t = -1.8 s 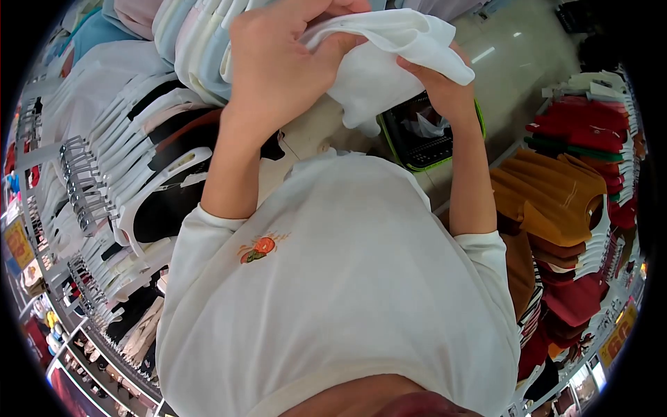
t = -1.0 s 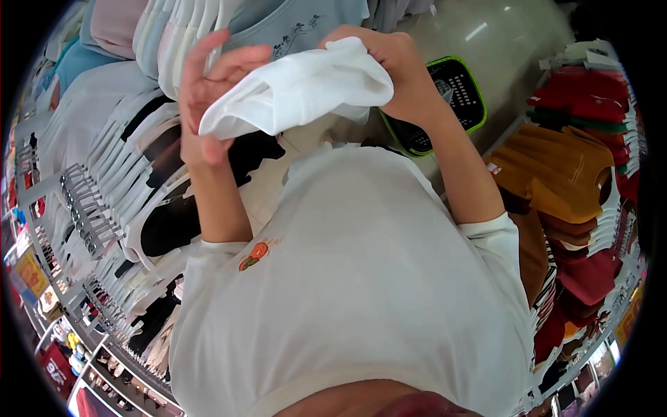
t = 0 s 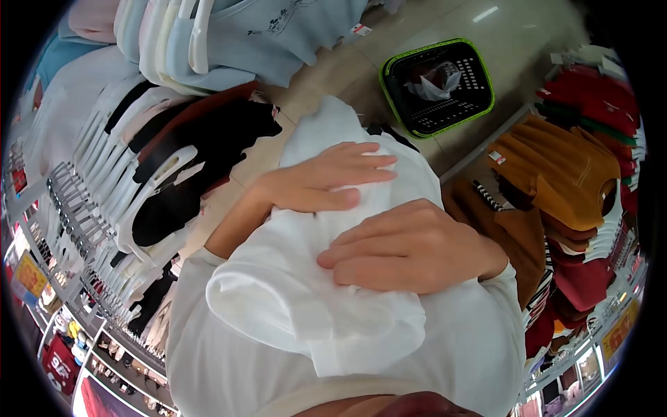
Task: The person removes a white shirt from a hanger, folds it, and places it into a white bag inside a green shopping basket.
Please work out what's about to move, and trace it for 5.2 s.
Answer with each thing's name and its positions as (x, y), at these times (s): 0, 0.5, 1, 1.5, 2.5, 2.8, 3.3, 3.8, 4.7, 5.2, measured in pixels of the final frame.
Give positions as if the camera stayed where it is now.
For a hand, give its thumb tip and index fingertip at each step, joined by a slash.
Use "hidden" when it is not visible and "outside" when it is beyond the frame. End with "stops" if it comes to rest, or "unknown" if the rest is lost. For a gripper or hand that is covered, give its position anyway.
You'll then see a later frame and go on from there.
white shirt: (318, 255) (315, 248) (280, 239) (257, 221) (310, 142) (308, 162) (288, 146) (303, 131) (298, 105) (313, 113)
left hand: (354, 196)/(386, 173) (349, 164)/(344, 169) (328, 175)/(338, 163) (305, 121)/(309, 127) (320, 181)/(341, 167) (302, 181)/(323, 171) (271, 141)/(292, 135) (267, 123)/(279, 131) (296, 95)/(309, 80) (297, 103)/(304, 94)
right hand: (359, 278)/(350, 271) (348, 276)/(322, 260) (293, 283)/(279, 268) (275, 271)/(265, 252) (316, 106)/(323, 89) (330, 136)/(322, 93) (340, 127)/(315, 135) (313, 123)/(314, 125) (305, 136)/(314, 123) (326, 151)/(317, 129)

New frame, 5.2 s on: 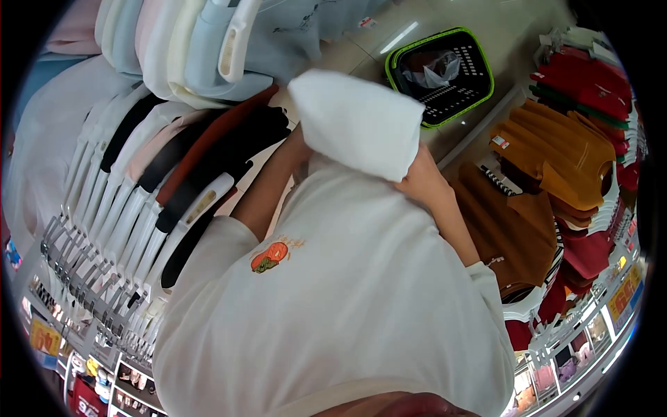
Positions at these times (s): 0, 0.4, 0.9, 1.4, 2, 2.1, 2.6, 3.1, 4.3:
white shirt: (357, 123) (333, 178) (335, 171) (348, 157) (373, 185) (378, 189) (392, 174) (367, 158) (401, 113)
left hand: (332, 110)/(333, 98) (319, 140)/(330, 127) (281, 193)/(318, 170) (347, 199)/(351, 178) (364, 206)/(367, 190) (371, 207)/(369, 187) (377, 176)/(388, 169) (308, 141)/(320, 146) (407, 69)/(435, 73)
right hand: (384, 167)/(375, 145) (390, 187)/(365, 172) (386, 189)/(368, 163) (381, 205)/(401, 137) (409, 240)/(402, 194) (425, 229)/(410, 188) (392, 154)/(374, 157) (382, 151)/(368, 150) (432, 124)/(423, 108)

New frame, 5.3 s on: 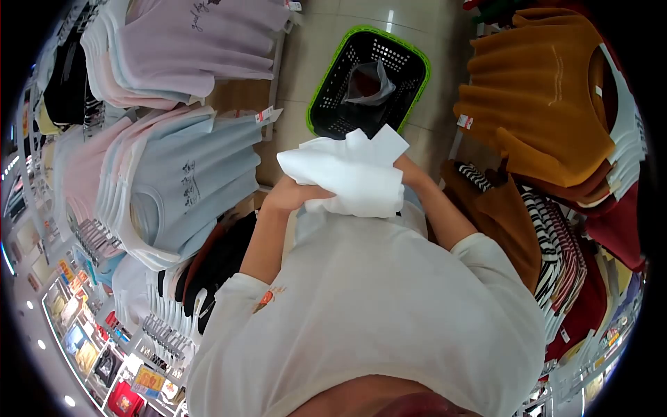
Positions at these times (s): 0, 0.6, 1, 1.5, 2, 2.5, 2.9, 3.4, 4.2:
white shirt: (352, 174) (343, 105) (364, 94) (363, 101) (364, 93) (366, 90) (363, 92) (357, 88) (362, 92)
translucent white plastic bag: (369, 84) (369, 84) (369, 84) (376, 79) (374, 89) (371, 95) (369, 100) (370, 104) (367, 105)
left hand: (330, 199)/(334, 158) (332, 106)/(333, 92) (359, 91)/(356, 83) (355, 74)/(358, 72) (347, 91)/(345, 90) (348, 94)/(348, 95) (348, 99)/(345, 96) (375, 79)/(378, 72) (339, 107)/(339, 105)
right hand: (368, 171)/(360, 149) (372, 103)/(360, 100) (360, 100)/(368, 93) (364, 96)/(362, 93) (367, 87)/(366, 88) (364, 90)/(367, 88) (370, 87)/(374, 90) (369, 85)/(374, 84) (352, 95)/(362, 83)

